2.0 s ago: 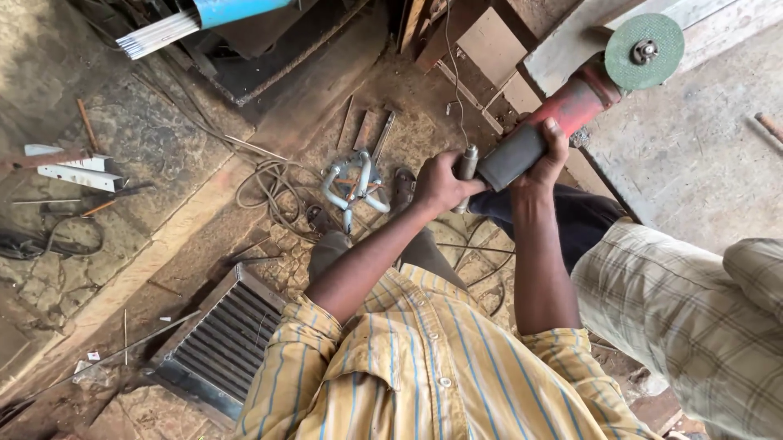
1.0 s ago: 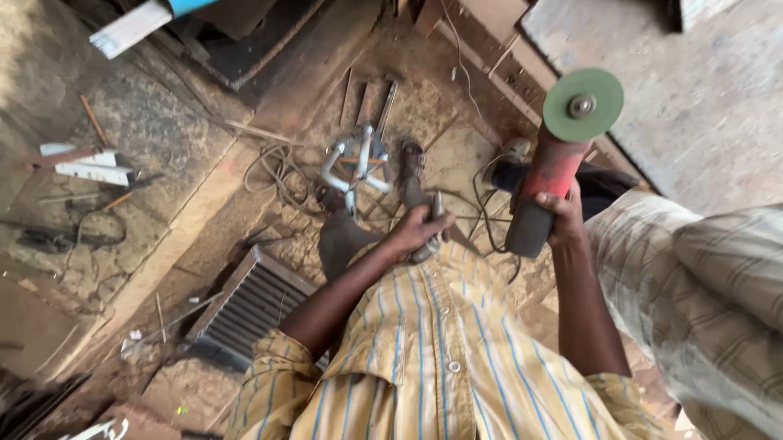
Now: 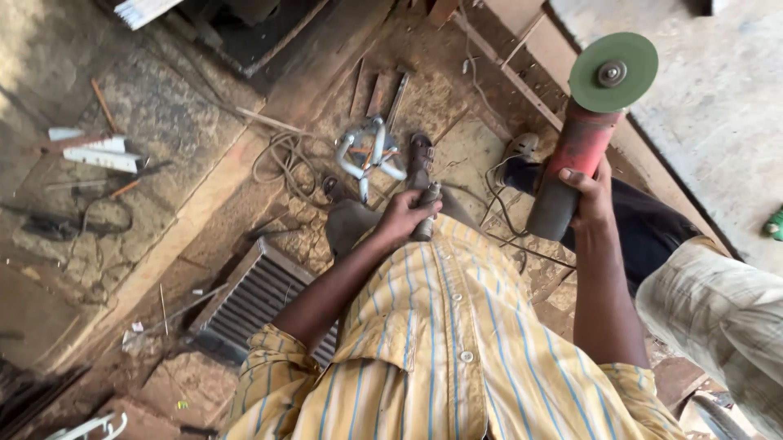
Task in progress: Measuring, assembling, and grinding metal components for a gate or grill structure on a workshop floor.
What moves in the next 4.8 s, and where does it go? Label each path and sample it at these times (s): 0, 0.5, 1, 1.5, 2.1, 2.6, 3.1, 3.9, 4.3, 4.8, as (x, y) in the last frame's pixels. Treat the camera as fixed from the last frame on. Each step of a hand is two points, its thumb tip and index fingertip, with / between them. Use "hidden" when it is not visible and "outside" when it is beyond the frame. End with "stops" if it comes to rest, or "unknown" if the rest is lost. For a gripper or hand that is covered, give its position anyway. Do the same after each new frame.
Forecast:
red angle grinder with green disc: (584, 141) (652, 97) (635, 76) (630, 72) (629, 64) (629, 65) (628, 60) (630, 64) stops
cylindrical steel barrel hinge: (427, 211) (537, 40) (542, 30) (540, 30) (541, 27) (543, 27) stops
left hand: (439, 205)/(438, 202) (548, 37)/(544, 24) (553, 15)/(544, 20) (550, 16)/(542, 18) (553, 14)/(543, 15) (554, 13)/(538, 12) (557, 13)/(538, 10) (557, 12)/(541, 11) (556, 12)/(542, 11) (562, 8)/(543, 8)
right hand: (564, 174)/(563, 147) (620, 129)/(664, 87) (616, 109)/(672, 45) (612, 106)/(664, 43) (612, 99)/(666, 35) (608, 100)/(666, 41) (609, 95)/(662, 34) (604, 95)/(663, 38) stops

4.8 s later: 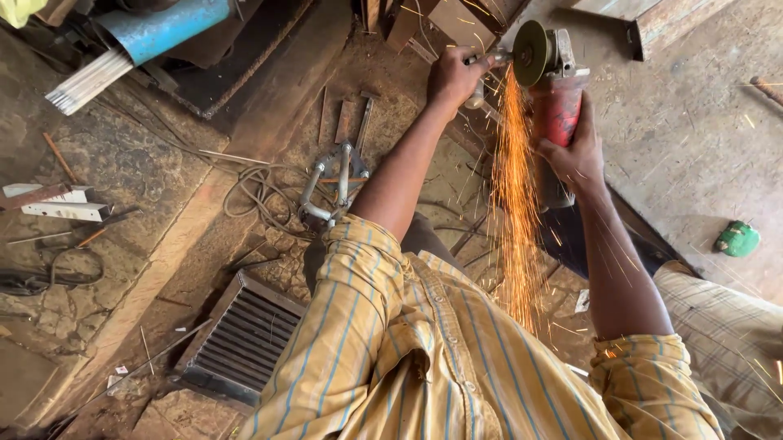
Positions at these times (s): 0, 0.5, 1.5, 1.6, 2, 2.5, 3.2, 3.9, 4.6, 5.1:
red angle grinder with green disc: (558, 114) (577, 101) outside outside outside outside outside (445, 65) stops
cylindrical steel barrel hinge: (482, 71) (472, 77) (343, 184) (319, 195) (297, 252) (303, 259) (323, 218) (342, 213) (360, 219) (350, 229)
left hand: (493, 56)/(476, 54) (476, 62)/(482, 66) (332, 170)/(349, 161) (307, 194)/(324, 182) (279, 241)/(297, 232) (286, 245)/(300, 228) (309, 212)/(321, 194) (333, 207)/(338, 179) (334, 235)/(342, 218) (343, 248)/(332, 223)
right hand: (541, 143)/(586, 87) (559, 136)/(588, 90) outside outside outside outside outside (398, 183)/(394, 169) (379, 223)/(373, 211) (374, 232)/(370, 216)

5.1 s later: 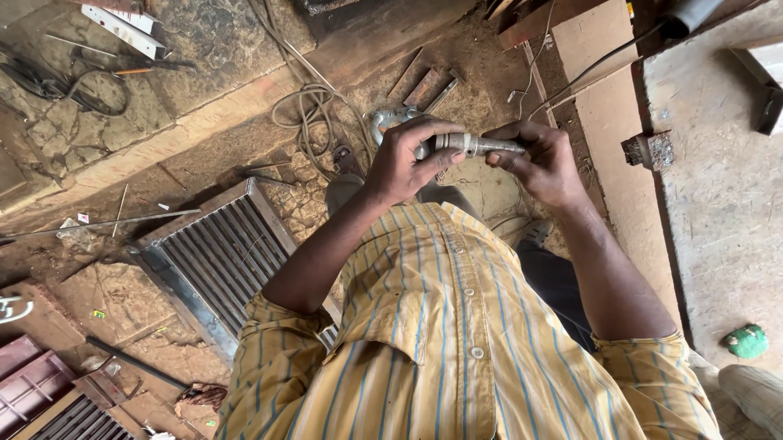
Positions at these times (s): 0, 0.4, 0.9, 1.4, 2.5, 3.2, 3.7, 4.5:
cylindrical steel barrel hinge: (471, 145) (480, 139) (341, 219) (290, 335) (322, 420) outside outside outside
left hand: (461, 158)/(461, 131) (449, 148)/(464, 136) (318, 221)/(326, 209) (259, 349)/(256, 331) (323, 429)/(332, 423) outside outside outside
right hand: (489, 160)/(491, 145) (461, 168)/(467, 128) (387, 219)/(375, 204) (315, 335)/(298, 322) (323, 409)/(309, 423) (377, 407)/(370, 398) (409, 439)/(407, 429) (451, 435)/(456, 425)

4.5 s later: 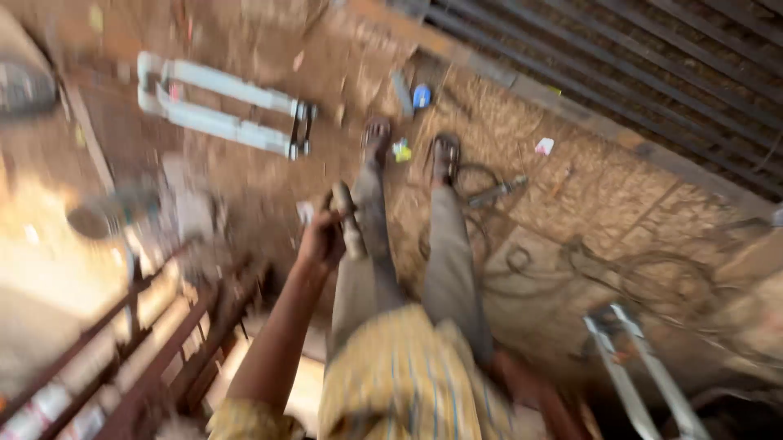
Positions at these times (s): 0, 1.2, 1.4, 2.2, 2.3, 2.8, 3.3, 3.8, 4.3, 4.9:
cylindrical steel barrel hinge: (349, 221) (488, 94) (486, 101) (488, 99) (487, 98) (488, 98) (491, 98) (494, 96) (491, 93) (487, 93)
blue tape measure: (421, 97) (415, 130) (445, 137) (452, 144) stops
left hand: (338, 216)/(336, 187) (474, 91)/(500, 89) (478, 100)/(498, 93) (479, 83)/(474, 86) (475, 87)/(476, 87) (468, 90)/(475, 84) (470, 89)/(480, 84) (477, 89)/(482, 76) (472, 89)/(476, 73) (466, 91)/(472, 77)
right hand: (480, 354)/(473, 350) (422, 142)/(411, 120) (436, 150)/(445, 131) (500, 114)/(501, 107) (502, 112)/(499, 110) (497, 115)/(501, 107) (500, 113)/(506, 102) stops

